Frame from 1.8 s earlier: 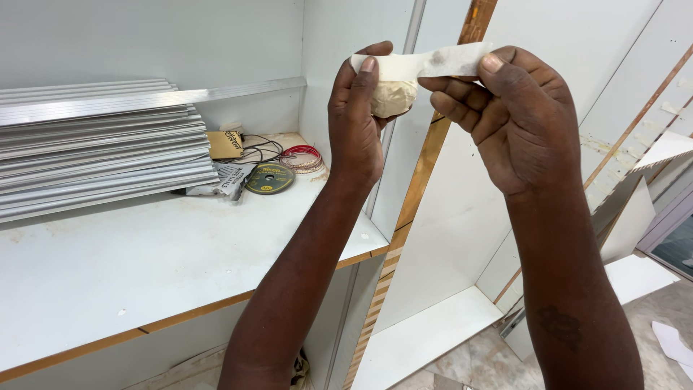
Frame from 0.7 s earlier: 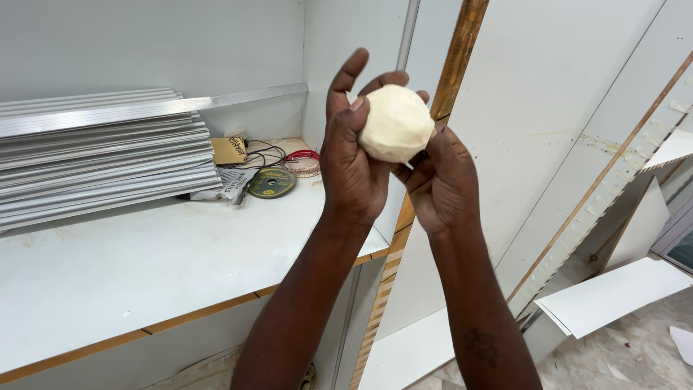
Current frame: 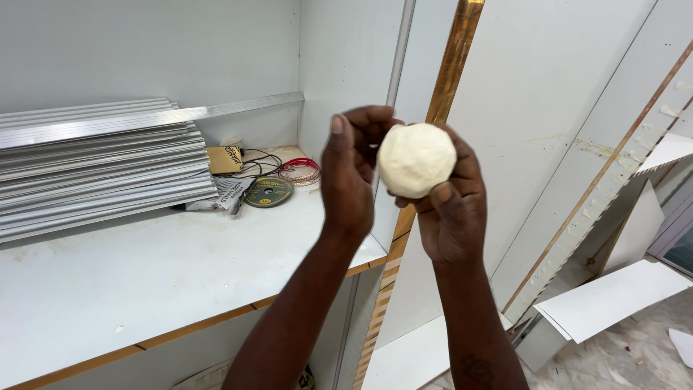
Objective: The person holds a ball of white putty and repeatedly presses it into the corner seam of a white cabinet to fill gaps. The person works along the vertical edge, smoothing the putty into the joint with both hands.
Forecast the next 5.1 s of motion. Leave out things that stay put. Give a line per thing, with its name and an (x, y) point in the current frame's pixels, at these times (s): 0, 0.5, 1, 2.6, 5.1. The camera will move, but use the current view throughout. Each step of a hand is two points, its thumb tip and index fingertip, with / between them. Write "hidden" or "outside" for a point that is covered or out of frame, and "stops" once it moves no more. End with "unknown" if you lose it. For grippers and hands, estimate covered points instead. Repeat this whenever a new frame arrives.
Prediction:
cream ball of masking tape: (417, 160) (402, 172) (416, 147) (504, 52) (269, 100)
left hand: (338, 120)/(385, 114) (395, 133)/(412, 125) (411, 111)/(408, 87) outside/(496, 6) (221, 89)/(242, 82)
right hand: (438, 190)/(434, 132) (385, 205)/(428, 146) (398, 181)/(436, 117) outside outside

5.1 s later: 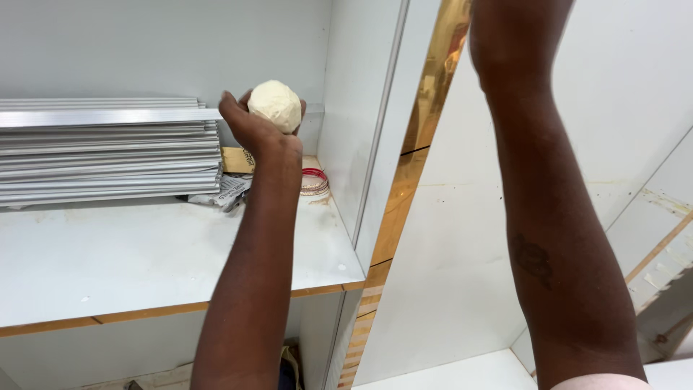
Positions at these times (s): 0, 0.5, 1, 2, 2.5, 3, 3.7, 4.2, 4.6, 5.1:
cream ball of masking tape: (274, 107) (277, 110) (282, 114) (315, 130) (309, 128) (303, 129) (322, 150) (313, 165) (307, 155) (332, 157)
white masking tape strip: hidden (201, 23) (262, 49) (349, 125) (350, 133) (335, 132) hidden hidden hidden hidden
left hand: (225, 92)/(253, 88) (312, 88)/(316, 72) (218, 115)/(281, 78) (289, 111)/(309, 95) (297, 123)/(297, 94) (264, 114)/(278, 87) (266, 132)/(289, 102) (262, 138)/(289, 111) (255, 132)/(280, 114) (271, 120)/(289, 101)
right hand: outside (219, 37)/(230, 35) (346, 6)/(315, 19) (416, 119)/(384, 120) (419, 128)/(391, 128) (404, 134)/(382, 137) (357, 159)/(335, 156) (352, 159)/(336, 153) (347, 171)/(335, 143) (371, 177)/(351, 133)

